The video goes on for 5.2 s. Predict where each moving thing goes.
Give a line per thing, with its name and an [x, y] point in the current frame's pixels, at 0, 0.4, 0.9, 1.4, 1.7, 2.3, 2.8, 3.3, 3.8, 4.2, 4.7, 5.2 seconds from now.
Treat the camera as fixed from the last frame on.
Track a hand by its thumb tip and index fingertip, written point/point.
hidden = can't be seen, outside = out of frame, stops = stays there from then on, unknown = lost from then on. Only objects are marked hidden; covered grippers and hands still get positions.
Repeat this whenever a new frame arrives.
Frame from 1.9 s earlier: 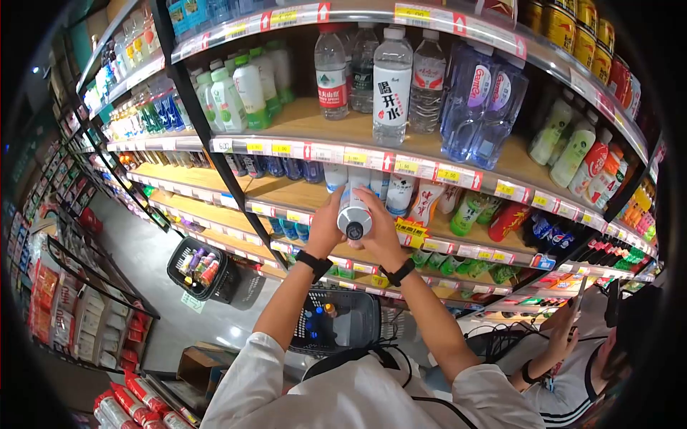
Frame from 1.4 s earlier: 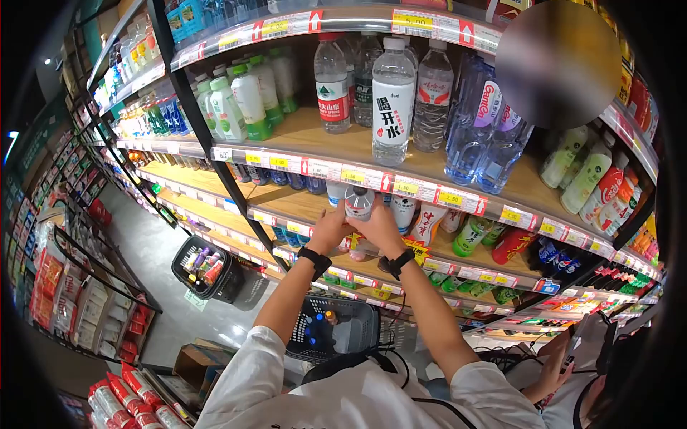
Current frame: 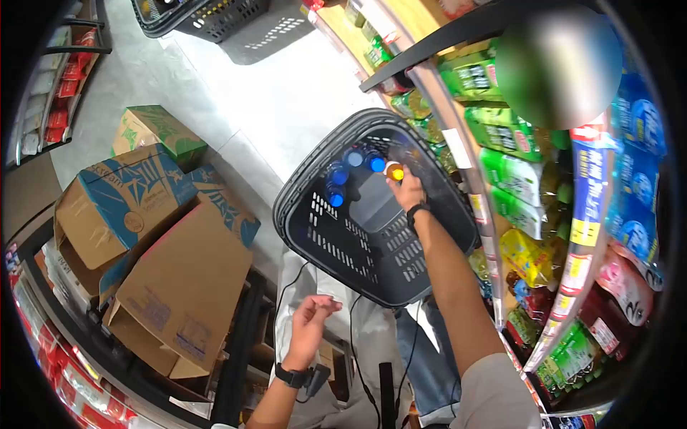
orange and white drink bottle: [395, 172] [398, 202] hidden hidden hidden hidden hidden hidden hidden hidden hidden hidden
left hand: [324, 303]/[330, 301] [313, 313]/[318, 314] unknown
right hand: [388, 181]/[404, 167] [400, 218]/[412, 211] unknown

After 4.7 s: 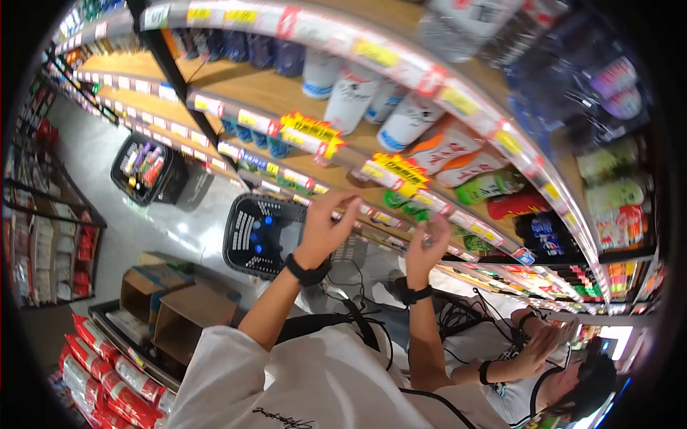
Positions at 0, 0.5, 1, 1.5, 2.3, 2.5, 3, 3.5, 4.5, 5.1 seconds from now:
blue Mizone bottle with peach label: [267, 221] [267, 221] [265, 220] [261, 240] [276, 275] [273, 256] [213, 159] [250, 83] [274, 68] [274, 68]
left hand: [359, 204]/[356, 195] [242, 265]/[243, 268] [243, 261]/[242, 260] [243, 261]/[243, 262] [249, 296]/[265, 278] [264, 291]/[265, 258] [195, 202]/[198, 157] [231, 95]/[234, 63] [202, 127]/[205, 116] [235, 263]/[235, 263]
right hand: [419, 224]/[436, 215] [274, 258]/[277, 247] [265, 225]/[267, 212] [268, 242]/[270, 236] [299, 224]/[288, 214] [284, 213]/[279, 188] [198, 171]/[210, 135] [224, 94]/[248, 59] [258, 144]/[271, 132] [254, 235]/[261, 229]

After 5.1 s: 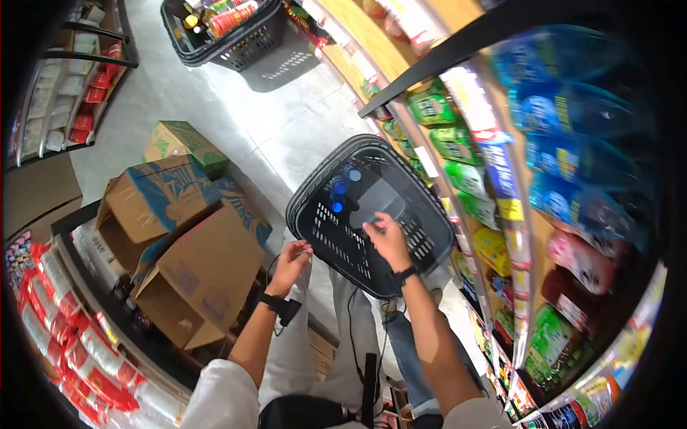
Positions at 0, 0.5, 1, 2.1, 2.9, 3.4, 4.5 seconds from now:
blue bottle with pale blue cap: [353, 176] [353, 183] [355, 274] hidden hidden hidden hidden
blue Mizone bottle with peach label: [337, 206] [337, 206] [337, 206] [337, 206] [337, 206] [337, 206] [360, 253]
left hand: [310, 251]/[307, 245] [309, 237]/[308, 236] [309, 257]/[324, 255] unknown
right hand: [365, 226]/[375, 215] [348, 174]/[357, 180] [385, 289]/[390, 286] unknown

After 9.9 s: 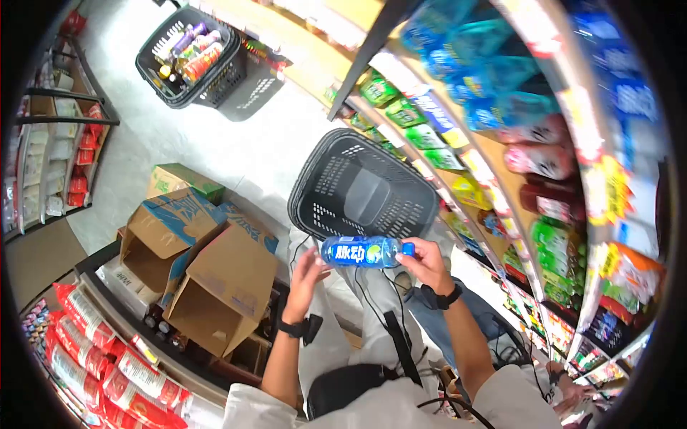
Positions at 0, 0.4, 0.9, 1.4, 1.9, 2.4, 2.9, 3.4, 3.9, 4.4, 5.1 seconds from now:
blue Mizone bottle with lime label: [364, 252] [475, 364] [555, 359] hidden hidden hidden hidden hidden hidden hidden hidden
green tea bottle: [443, 160] hidden hidden hidden hidden hidden hidden hidden [444, 158] [432, 177] [382, 250]
left hand: [318, 260]/[319, 249] [417, 414]/[434, 364] [491, 402]/[520, 368] unknown
right hand: [397, 255]/[397, 248] [543, 308]/[523, 324] [569, 409]/[611, 331] unknown

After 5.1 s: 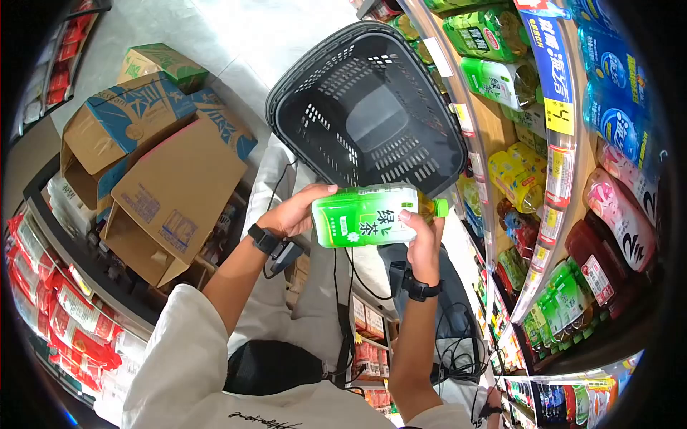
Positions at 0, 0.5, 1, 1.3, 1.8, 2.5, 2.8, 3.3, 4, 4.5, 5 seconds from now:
green tea bottle: [372, 216] [378, 203] [399, 198] [382, 169] [347, 79] [352, 77] stops
green tea bottle: [496, 83] [496, 83] [496, 83] [496, 83] [496, 83] [496, 83] [496, 83] [493, 82] [435, 141] [357, 138] [338, 97]
left hand: [334, 186]/[352, 196] [339, 180]/[359, 186] [367, 188]/[383, 171] [345, 137]/[353, 136] [336, 86]/[349, 89] [344, 69]/[353, 75] [345, 69]/[353, 73] [352, 93]/[362, 99] [369, 111]/[386, 133] [344, 124]/[341, 127] [332, 107]/[336, 110]
right hand: [402, 213]/[411, 191] [402, 201]/[408, 183] [458, 186]/[439, 184] [409, 158]/[417, 147] [347, 87]/[350, 73] [354, 79]/[356, 74] [365, 68]/[371, 66] [494, 84]/[526, 92] [408, 148]/[454, 139] [393, 139]/[393, 163] [338, 100]/[346, 117]

